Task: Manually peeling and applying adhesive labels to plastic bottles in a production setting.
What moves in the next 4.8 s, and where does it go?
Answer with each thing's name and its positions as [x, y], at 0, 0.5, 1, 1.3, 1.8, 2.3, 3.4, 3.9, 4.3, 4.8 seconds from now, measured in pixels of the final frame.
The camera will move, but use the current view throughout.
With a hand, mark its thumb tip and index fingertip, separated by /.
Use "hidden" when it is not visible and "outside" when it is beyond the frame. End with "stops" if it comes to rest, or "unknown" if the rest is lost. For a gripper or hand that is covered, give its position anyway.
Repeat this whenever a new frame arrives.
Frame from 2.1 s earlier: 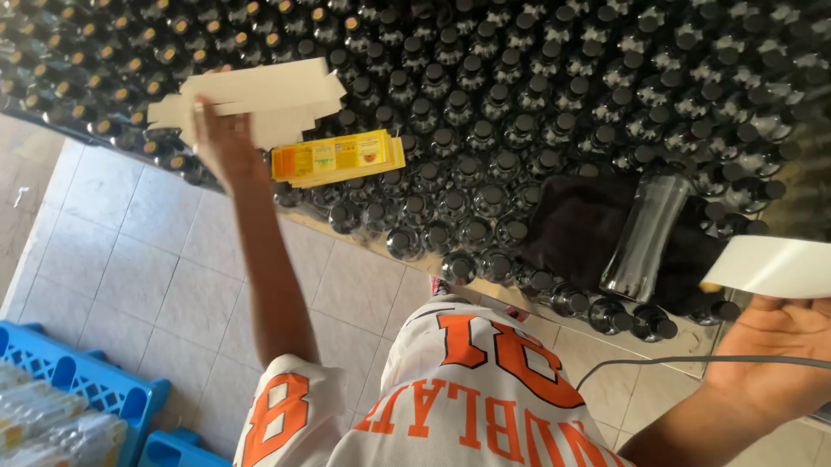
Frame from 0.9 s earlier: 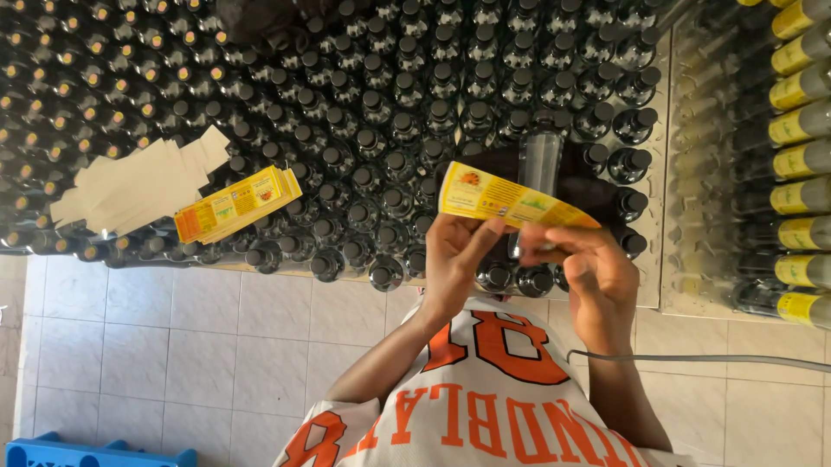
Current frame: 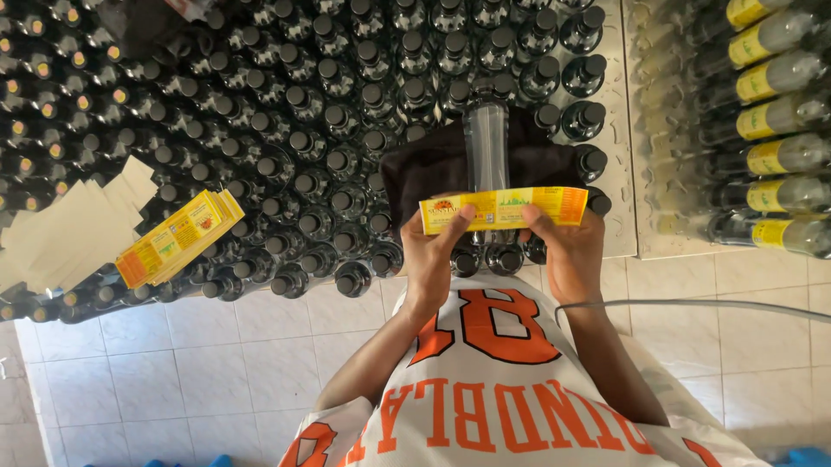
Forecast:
clear plastic bottle with black cap: [488, 162] [488, 162] [488, 162] [488, 162] [488, 162] [488, 162] [573, 164] [592, 158] [552, 176] [524, 193]
yellow adhesive label: [503, 209] [498, 160] [492, 160] [490, 159] [490, 160] [488, 161] [564, 193] [573, 201] [538, 224] [516, 238]
left hand: [474, 209]/[467, 205] [470, 160]/[457, 139] [466, 160]/[454, 142] [464, 160]/[455, 142] [464, 158]/[454, 142] [465, 160]/[453, 142] [541, 189]/[529, 144] [534, 225]/[522, 201] [482, 191]/[496, 174] [461, 198]/[512, 174]
right hand: [520, 207]/[528, 205] [505, 154]/[518, 158] [501, 152]/[512, 158] [501, 153]/[510, 158] [500, 155]/[512, 159] [499, 156]/[511, 162] [511, 236]/[549, 154] [530, 211]/[560, 179] [505, 207]/[540, 177] [467, 232]/[516, 188]

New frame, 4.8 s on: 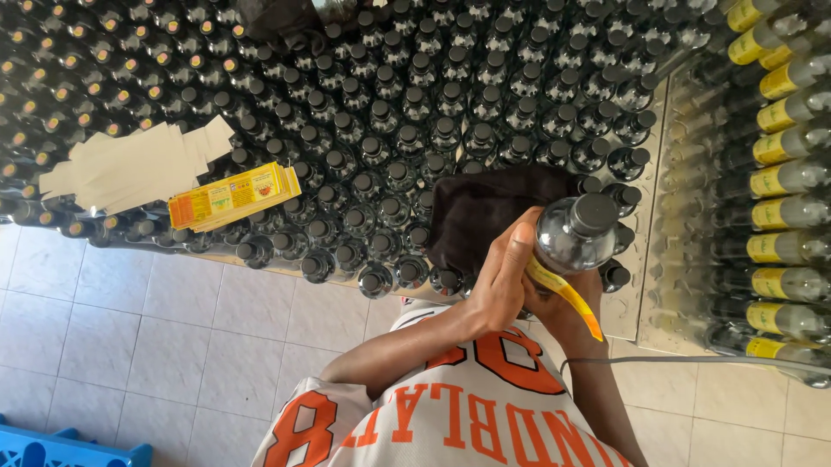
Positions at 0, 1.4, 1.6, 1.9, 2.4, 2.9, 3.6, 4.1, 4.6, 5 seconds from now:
clear plastic bottle with black cap: [569, 241] [535, 228] [538, 226] [525, 222] [511, 216] [527, 222] [545, 218] [589, 225] [731, 310] [797, 210]
yellow adhesive label: [552, 279] [548, 258] [545, 255] [536, 250] [517, 232] [530, 224] [548, 223] [588, 236] [682, 297] [770, 214]
left hand: [524, 226]/[570, 219] [577, 271]/[549, 210] [579, 282]/[546, 221] [567, 253]/[543, 215] [538, 208]/[534, 197] [561, 241]/[549, 191] [585, 242]/[557, 201] [625, 292]/[610, 239] [651, 304]/[695, 263] [649, 276]/[645, 214]
right hand: [501, 267]/[555, 239] [508, 293]/[529, 262] [508, 291]/[520, 263] [505, 281]/[575, 210] [501, 287]/[561, 228] [520, 282]/[589, 237] [533, 274]/[612, 248] [565, 294]/[649, 251] [795, 334]/[815, 291] outside

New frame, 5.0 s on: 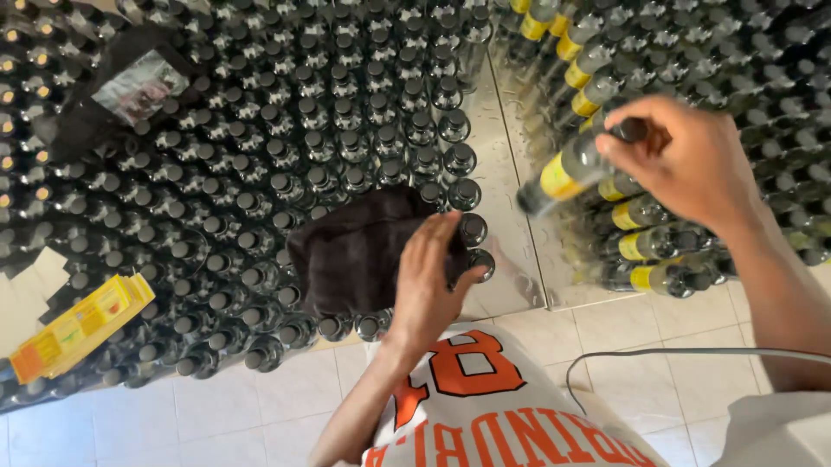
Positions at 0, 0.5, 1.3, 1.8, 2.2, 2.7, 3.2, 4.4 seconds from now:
clear plastic bottle with black cap: [575, 169] [551, 55] hidden hidden hidden hidden hidden [508, 72]
clear plastic bottle with black cap: hidden hidden hidden [492, 56] [515, 140] [390, 246] [391, 252] [363, 261]
yellow adhesive label: [561, 178] [547, 61] hidden hidden hidden hidden hidden [501, 78]
left hand: [485, 268]/[455, 216] [341, 321]/[307, 307] [343, 326]/[318, 310] [354, 319]/[340, 301] [333, 271]/[321, 241] [335, 288]/[330, 259] [347, 293]/[348, 271] [366, 341]/[382, 256]
right hand: [604, 141]/[612, 125] [552, 31]/[559, 18] [472, 56]/[491, 0] [472, 76]/[500, 31] [521, 121]/[567, 88] [372, 205]/[393, 182] [373, 217]/[396, 194] [442, 293]/[439, 198]

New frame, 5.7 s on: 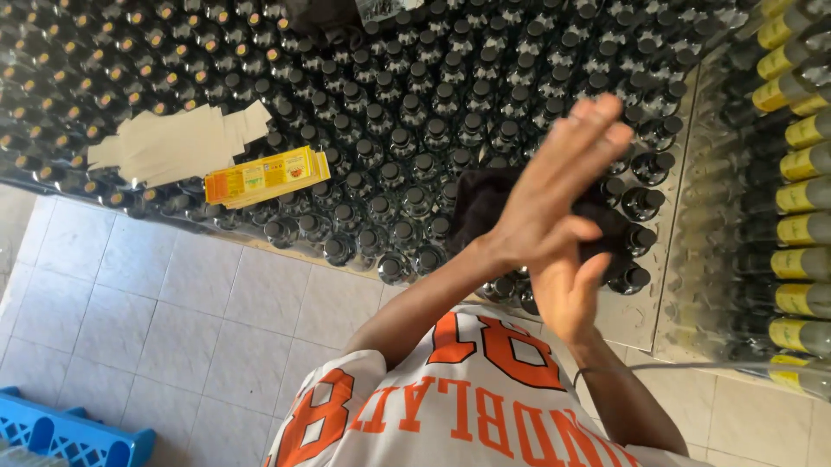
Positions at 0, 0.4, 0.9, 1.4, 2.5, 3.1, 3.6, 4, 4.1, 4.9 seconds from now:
yellow adhesive label: [261, 176] [261, 176] [261, 176] [261, 176] [437, 173] [611, 242] [597, 262] [600, 266] [597, 258] [571, 255]
white label backing paper: hidden hidden hidden hidden [436, 170] [627, 236] [609, 257] [614, 261] [611, 253] [586, 250]
left hand: [589, 236]/[619, 130] [507, 143]/[569, 119] [549, 259]/[599, 235] [290, 188]/[286, 158] [399, 175]/[380, 159] [562, 232]/[563, 218] [583, 243]/[588, 232] [588, 245]/[598, 230] [576, 234]/[585, 219] [582, 249]/[570, 210]
right hand: [603, 258]/[548, 201] [503, 271]/[536, 176] [603, 222]/[637, 154] [621, 216]/[628, 199] [578, 226]/[587, 208] [568, 236]/[596, 207] [587, 249]/[597, 233] [628, 242]/[626, 242] [637, 245]/[635, 245] [613, 257]/[611, 255]

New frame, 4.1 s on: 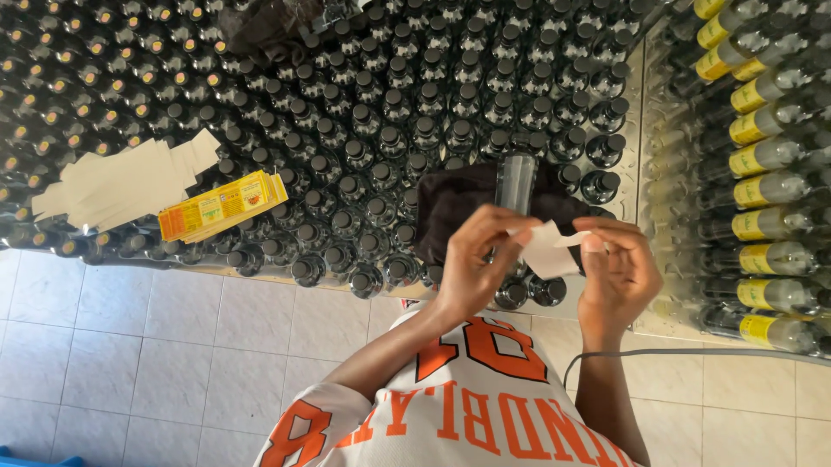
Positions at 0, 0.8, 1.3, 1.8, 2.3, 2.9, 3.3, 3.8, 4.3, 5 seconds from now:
yellow adhesive label: [549, 254] [523, 255] [576, 221] [510, 233] [511, 199] [590, 232] [589, 211] [496, 209] [517, 243] [530, 218]
white label backing paper: [549, 254] [522, 256] [565, 227] [493, 244] [363, 187] [114, 189] [109, 174] hidden hidden hidden
left hand: [525, 234]/[532, 217] [531, 248]/[514, 211] [566, 309]/[558, 221] [491, 230]/[522, 217] [315, 176]/[333, 152] [50, 203]/[39, 196] [247, 190]/[242, 176] [500, 245]/[494, 214] [483, 234]/[488, 229] [506, 209]/[497, 198]
right hand: [585, 236]/[585, 236] [563, 253]/[562, 249] [567, 270]/[582, 266] [518, 249]/[515, 233] [582, 222]/[581, 216] [643, 248]/[644, 235] [624, 241]/[628, 231] [511, 279]/[497, 238] [520, 287]/[522, 266] [539, 220]/[547, 221]

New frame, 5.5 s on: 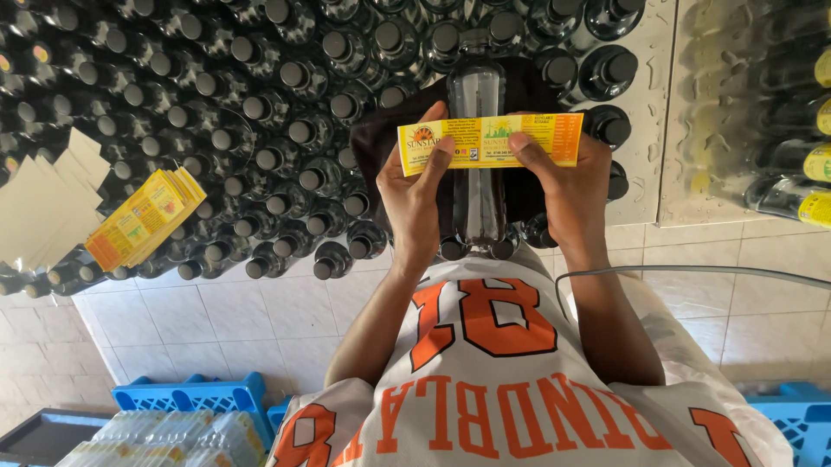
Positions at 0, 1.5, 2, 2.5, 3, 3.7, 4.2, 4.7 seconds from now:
clear plastic bottle with black cap: [479, 158] [479, 158] [479, 158] [478, 159] [485, 145] [596, 110] [555, 161] [516, 179]
yellow adhesive label: [491, 143] [485, 142] [485, 141] [489, 137] [486, 140] [573, 164] [543, 209] [511, 228]
left hand: [453, 140]/[441, 114] [449, 141]/[437, 118] [449, 142]/[438, 120] [452, 137]/[438, 117] [443, 160]/[438, 158] [413, 246]/[379, 194] [464, 223]/[464, 202] [422, 226]/[458, 188]
right hand: [499, 134]/[510, 131] [497, 134]/[509, 138] [497, 135]/[511, 137] [496, 136]/[514, 139] [523, 170]/[543, 147] [490, 215]/[509, 167] [483, 197]/[540, 145] [469, 208]/[542, 164]

